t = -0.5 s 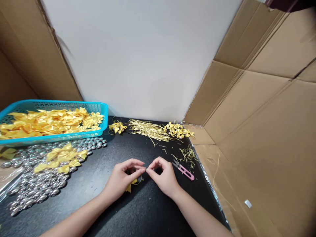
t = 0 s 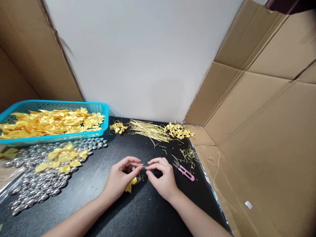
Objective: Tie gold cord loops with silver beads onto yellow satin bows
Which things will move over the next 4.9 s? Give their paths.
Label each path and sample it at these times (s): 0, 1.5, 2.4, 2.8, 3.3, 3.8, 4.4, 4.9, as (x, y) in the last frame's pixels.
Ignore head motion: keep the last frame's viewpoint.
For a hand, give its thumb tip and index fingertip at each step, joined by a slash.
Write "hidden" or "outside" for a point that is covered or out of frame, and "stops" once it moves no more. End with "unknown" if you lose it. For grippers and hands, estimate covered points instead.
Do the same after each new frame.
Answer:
left hand: (142, 167)/(139, 165) (139, 169)/(140, 169) (142, 169)/(141, 174) (142, 170)/(141, 176) (143, 171)/(141, 176) (143, 171)/(142, 178) (141, 168)/(141, 168) (143, 170)/(140, 167)
right hand: (148, 171)/(145, 172) (153, 161)/(151, 169) (151, 161)/(147, 170) (146, 170)/(147, 173) (149, 165)/(148, 175) (148, 172)/(155, 177) (157, 160)/(161, 156) (155, 161)/(153, 157)

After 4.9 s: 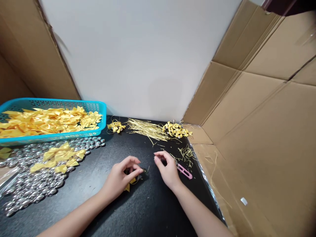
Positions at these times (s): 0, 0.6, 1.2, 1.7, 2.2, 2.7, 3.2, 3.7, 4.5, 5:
thin gold cord: (145, 170) (147, 167) (143, 172) (140, 175) (142, 174) (142, 167) (144, 173) (145, 167) (144, 173) (142, 166)
left hand: (141, 169)/(138, 166) (142, 172)/(143, 168) (141, 171)/(141, 167) (141, 174)/(140, 173) (139, 185)/(142, 178) (139, 165)/(141, 168) (145, 177)/(147, 180) (145, 172)/(144, 177) (146, 176)/(144, 185) (144, 169)/(142, 176)
right hand: (154, 160)/(152, 156) (156, 162)/(150, 163) (144, 171)/(143, 174) (141, 178)/(142, 180) (150, 166)/(149, 169) (146, 170)/(146, 172) (147, 170)/(145, 174) (150, 165)/(148, 168) (146, 170)/(145, 173) (144, 172)/(144, 168)

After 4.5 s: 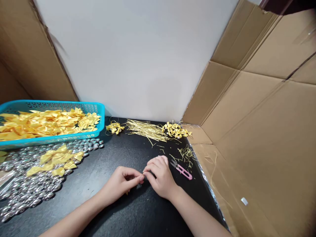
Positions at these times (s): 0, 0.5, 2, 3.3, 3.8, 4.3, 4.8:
thin gold cord: (143, 174) (141, 167) (141, 170) (143, 170) (141, 170) stops
left hand: (146, 178)/(143, 186) (143, 171)/(141, 177) (141, 169)/(135, 179) (142, 172)/(140, 179) (142, 171)/(140, 176) (141, 169)/(137, 175) (141, 168)/(137, 175)
right hand: (145, 172)/(144, 175) (144, 173)/(143, 169) (148, 166)/(145, 165) (140, 166)/(140, 164) (141, 165)/(138, 172) (141, 167)/(138, 169) (139, 170)/(138, 168)

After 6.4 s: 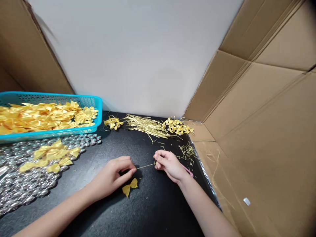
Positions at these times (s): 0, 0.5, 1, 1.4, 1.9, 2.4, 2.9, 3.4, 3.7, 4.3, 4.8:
thin gold cord: (146, 166) (139, 167) (140, 162) (143, 161) (145, 162) (144, 163) (141, 161) (142, 161) (143, 159) (144, 162) (141, 159)
left hand: (136, 171)/(132, 178) (128, 170)/(124, 178) (141, 168)/(145, 167) (144, 164)/(140, 173) (141, 164)/(134, 174) (141, 163)/(135, 173) (145, 164)/(143, 172) (144, 163)/(143, 172) (144, 162)/(145, 169) (143, 164)/(144, 172) (143, 161)/(146, 166)
right hand: (153, 155)/(155, 158) (144, 158)/(149, 162) (139, 156)/(141, 164) (143, 155)/(147, 162) (146, 154)/(150, 160) (142, 157)/(146, 162) (137, 160)/(143, 165) (141, 154)/(144, 161) (142, 154)/(144, 158) (142, 158)/(144, 162) (142, 161)/(139, 164)

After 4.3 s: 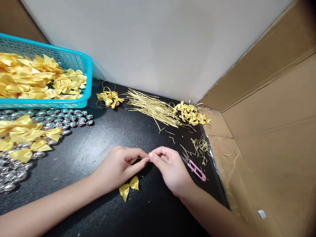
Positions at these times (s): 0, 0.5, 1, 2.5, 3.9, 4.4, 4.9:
left hand: (148, 161)/(148, 168) (147, 157)/(150, 161) (147, 155)/(147, 162) (147, 155)/(143, 161) (149, 155)/(143, 162) (147, 154)/(141, 161) (147, 154)/(142, 165)
right hand: (147, 155)/(149, 159) (146, 159)/(143, 163) (148, 152)/(149, 154) (147, 158)/(156, 149) (152, 154)/(149, 160) (153, 155)/(153, 151) (155, 164)/(160, 157)

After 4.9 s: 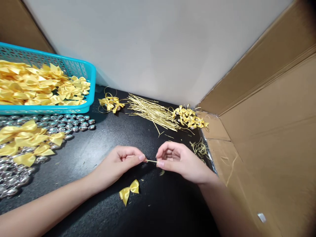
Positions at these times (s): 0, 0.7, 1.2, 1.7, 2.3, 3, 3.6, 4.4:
thin gold cord: (152, 161) (155, 163) (150, 155) (150, 159) (147, 156) (148, 155) (149, 155) (147, 152)
left hand: (147, 157)/(142, 169) (153, 166)/(156, 169) (148, 153)/(145, 160) (148, 162)/(147, 169) (145, 155)/(144, 163) (148, 157)/(144, 161) stops
right hand: (155, 167)/(160, 160) (159, 162)/(157, 166) (158, 158)/(159, 163) (154, 157)/(156, 155) (148, 159)/(155, 163) (150, 157)/(153, 158) (152, 157)/(154, 158) (151, 157)/(142, 153)

